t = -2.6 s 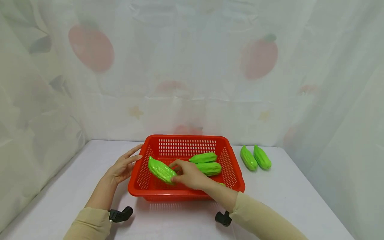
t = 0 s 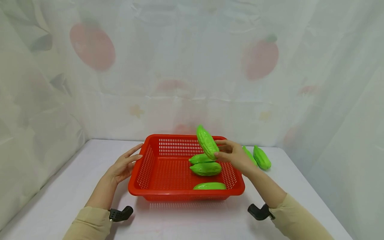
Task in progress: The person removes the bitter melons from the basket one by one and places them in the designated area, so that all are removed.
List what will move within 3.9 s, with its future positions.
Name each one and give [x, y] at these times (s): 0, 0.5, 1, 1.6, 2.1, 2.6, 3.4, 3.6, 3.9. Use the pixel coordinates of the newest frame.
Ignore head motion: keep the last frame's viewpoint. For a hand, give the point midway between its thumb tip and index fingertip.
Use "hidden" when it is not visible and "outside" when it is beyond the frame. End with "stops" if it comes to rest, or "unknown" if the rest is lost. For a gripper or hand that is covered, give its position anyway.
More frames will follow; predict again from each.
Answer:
green bitter melon: [207, 143] [220, 137] [232, 135] [248, 139] [261, 142] [271, 145] [276, 154] [276, 157] [276, 158]
right hand: [210, 149] [223, 144] [235, 142] [250, 144] [263, 148] [274, 151] [280, 160] stops

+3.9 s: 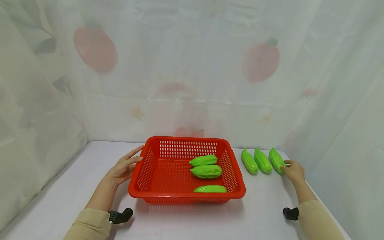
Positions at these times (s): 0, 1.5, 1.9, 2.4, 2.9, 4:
right hand: [282, 165] [286, 157] [282, 147] [263, 131] [238, 124] [203, 129]

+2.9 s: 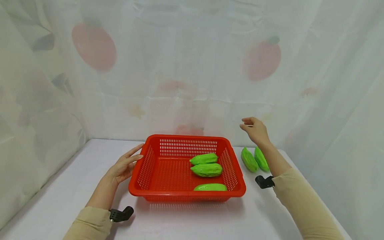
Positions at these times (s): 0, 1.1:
right hand: [239, 123] [204, 128]

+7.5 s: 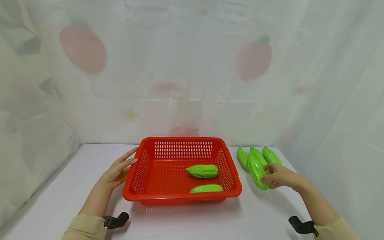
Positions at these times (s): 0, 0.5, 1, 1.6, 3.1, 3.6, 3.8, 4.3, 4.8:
green bitter melon: [257, 171] [260, 183] [261, 186] [262, 187] [260, 188] [259, 187] [259, 187] [259, 187] hidden
right hand: [259, 177] [261, 188] [262, 191] [262, 192] [261, 194] [258, 174] [249, 163] [219, 145] [198, 142]

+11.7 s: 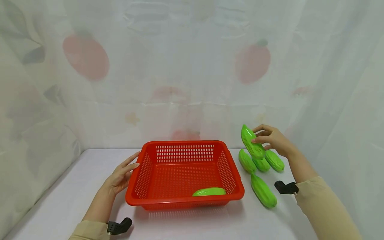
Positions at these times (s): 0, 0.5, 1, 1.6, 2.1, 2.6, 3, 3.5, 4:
green bitter melon: [252, 142] [270, 158] [281, 177] [282, 186] stops
right hand: [249, 136] [265, 152] [276, 171] [277, 180] [277, 181] [276, 181] [276, 181] [279, 178] [278, 168]

